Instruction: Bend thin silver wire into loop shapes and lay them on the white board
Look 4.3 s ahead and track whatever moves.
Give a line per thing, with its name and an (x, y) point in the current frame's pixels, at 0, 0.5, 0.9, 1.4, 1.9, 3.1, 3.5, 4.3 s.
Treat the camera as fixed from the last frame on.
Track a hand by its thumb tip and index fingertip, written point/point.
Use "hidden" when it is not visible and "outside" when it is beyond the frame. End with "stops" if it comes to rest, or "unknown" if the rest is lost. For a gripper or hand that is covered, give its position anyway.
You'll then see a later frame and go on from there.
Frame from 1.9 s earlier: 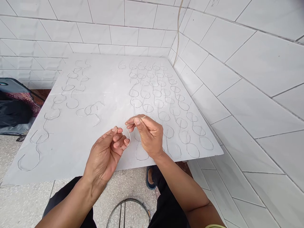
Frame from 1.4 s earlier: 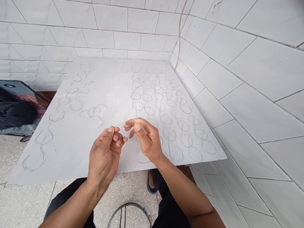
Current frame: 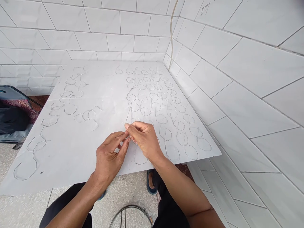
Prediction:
thin silver wire: (127, 124) (126, 122) (126, 122) (124, 124) (121, 123) (118, 138) (118, 138) (120, 136)
left hand: (130, 143)/(132, 136) (123, 134)/(124, 133) (120, 131)/(122, 133) (120, 132)/(122, 135) (120, 135)/(121, 136) (117, 135)/(119, 127) (119, 135)/(119, 126) (116, 133)/(116, 139)
right hand: (125, 126)/(130, 138) (129, 121)/(128, 134) (130, 122)/(128, 128) (130, 127)/(128, 137) (134, 119)/(125, 126) (128, 133)/(128, 141) (128, 133)/(130, 142) (128, 128)/(128, 132)

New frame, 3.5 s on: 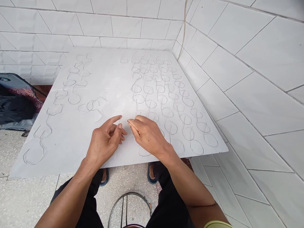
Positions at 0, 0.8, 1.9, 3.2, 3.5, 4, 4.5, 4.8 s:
thin silver wire: (123, 129) (126, 127) (125, 70) (127, 67) stops
thin silver wire: (90, 105) (90, 105) hidden (89, 107) (92, 107) (79, 103) (82, 110) (89, 108)
thin silver wire: (97, 110) (97, 110) (97, 110) (97, 110) (99, 111) (84, 108) (87, 114) (92, 111)
left hand: (124, 126)/(123, 117) (120, 124)/(120, 130) (124, 72)/(119, 70) (85, 108)/(84, 109) (88, 105)/(88, 105) (76, 101)/(76, 101) (74, 106)/(71, 108) (77, 103)/(73, 106)
right hand: (133, 124)/(134, 133) (133, 119)/(133, 124) (158, 110)/(160, 121) (143, 120)/(149, 130) (140, 123)/(147, 133) (138, 124)/(145, 134) (136, 125)/(142, 136) (131, 124)/(136, 135)

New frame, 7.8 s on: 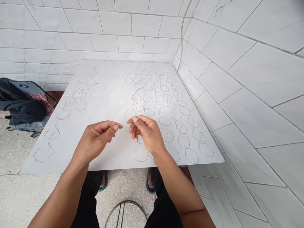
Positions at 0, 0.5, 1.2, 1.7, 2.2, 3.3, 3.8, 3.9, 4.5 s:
thin silver wire: (125, 125) (123, 128) (125, 129) (121, 130) (120, 136) (122, 131) (125, 134) (125, 134) (126, 139)
thin silver wire: (119, 139) (111, 142) (92, 132) stops
left hand: (119, 126)/(122, 128) (115, 128)/(116, 129) (109, 122)/(111, 117) (121, 124)/(116, 115) (118, 125)/(120, 121) (122, 130)/(125, 132) (125, 134)/(127, 139) (125, 134)/(127, 140) (119, 134)/(122, 136)
right hand: (134, 117)/(128, 125) (128, 124)/(124, 124) (135, 121)/(141, 135) (130, 124)/(129, 135) (126, 126)/(129, 138) (134, 120)/(131, 128) (131, 124)/(132, 129) (131, 124)/(132, 129) (130, 120)/(124, 123)

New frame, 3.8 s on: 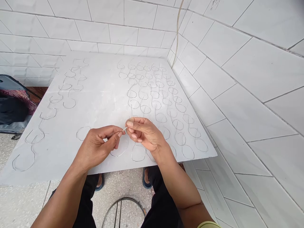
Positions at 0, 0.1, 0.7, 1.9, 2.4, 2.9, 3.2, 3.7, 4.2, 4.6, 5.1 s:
thin silver wire: (122, 135) (122, 135) (123, 140) (120, 137) (127, 131) (126, 129) (124, 129) (125, 131) (127, 129) (124, 126) (125, 130)
left hand: (121, 134)/(124, 140) (121, 135)/(124, 141) (115, 135)/(118, 137) (112, 130)/(114, 128) (120, 135)/(124, 129) (124, 128)/(125, 123) (122, 130)/(126, 124) (122, 133)/(128, 127) (125, 131)/(127, 125) (119, 125)/(121, 120) (122, 128)/(123, 128)
right hand: (128, 123)/(129, 129) (127, 124)/(129, 128) (126, 120)/(120, 123) (124, 128)/(120, 132) (130, 126)/(124, 133) (133, 126)/(127, 132) (133, 128)/(125, 129) (130, 131)/(130, 138) (131, 129)/(130, 132) (130, 127)/(133, 136) (129, 127)/(142, 136)

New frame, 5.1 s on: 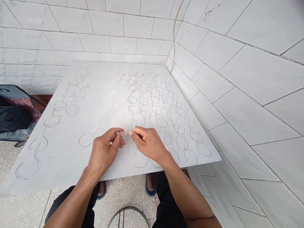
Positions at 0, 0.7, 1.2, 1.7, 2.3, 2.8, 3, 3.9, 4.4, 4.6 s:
thin silver wire: (126, 136) (132, 145) (127, 138) (127, 133) (131, 131) (118, 113) (114, 95) (125, 90) stops
left hand: (124, 134)/(125, 134) (132, 145)/(132, 152) (122, 133)/(125, 135) (125, 136)/(125, 136) (128, 141)/(128, 142) (113, 116)/(112, 118) (110, 99)/(109, 97) (121, 91)/(118, 90) (87, 134)/(88, 129) (82, 139)/(83, 140)
right hand: (130, 133)/(144, 141) (137, 128)/(131, 131) (130, 135)/(129, 144) (133, 130)/(131, 138) (132, 133)/(137, 144) (165, 114)/(156, 126) (169, 112)/(159, 124) (156, 116)/(160, 133) (142, 127)/(146, 141) (131, 132)/(137, 146)

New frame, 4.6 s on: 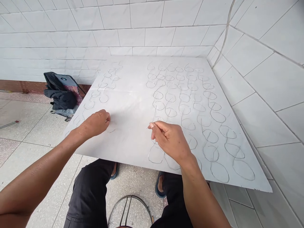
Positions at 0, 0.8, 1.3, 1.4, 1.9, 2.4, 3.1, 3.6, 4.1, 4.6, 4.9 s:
thin silver wire: (110, 127) (132, 120) (132, 122) (135, 123) (140, 126) (137, 127) (137, 130) (138, 129) (142, 130) (141, 127) (142, 120)
left hand: (108, 123)/(109, 124) (124, 118)/(124, 119) (125, 121)/(124, 122) (128, 122)/(127, 124) (130, 121)/(130, 122) (133, 123)/(132, 123) (131, 121)/(131, 122) (133, 122)/(132, 123) (136, 124)/(134, 125) (137, 125)/(137, 124) (137, 123)/(134, 114)
right hand: (151, 125)/(155, 139) (149, 121)/(144, 119) (147, 123)/(145, 112) (151, 122)/(146, 115) (161, 117)/(154, 124) (146, 126)/(142, 124) (148, 124)/(145, 132) (148, 125)/(144, 128) (150, 124)/(148, 134) (149, 124)/(147, 132) (145, 127)/(144, 134)

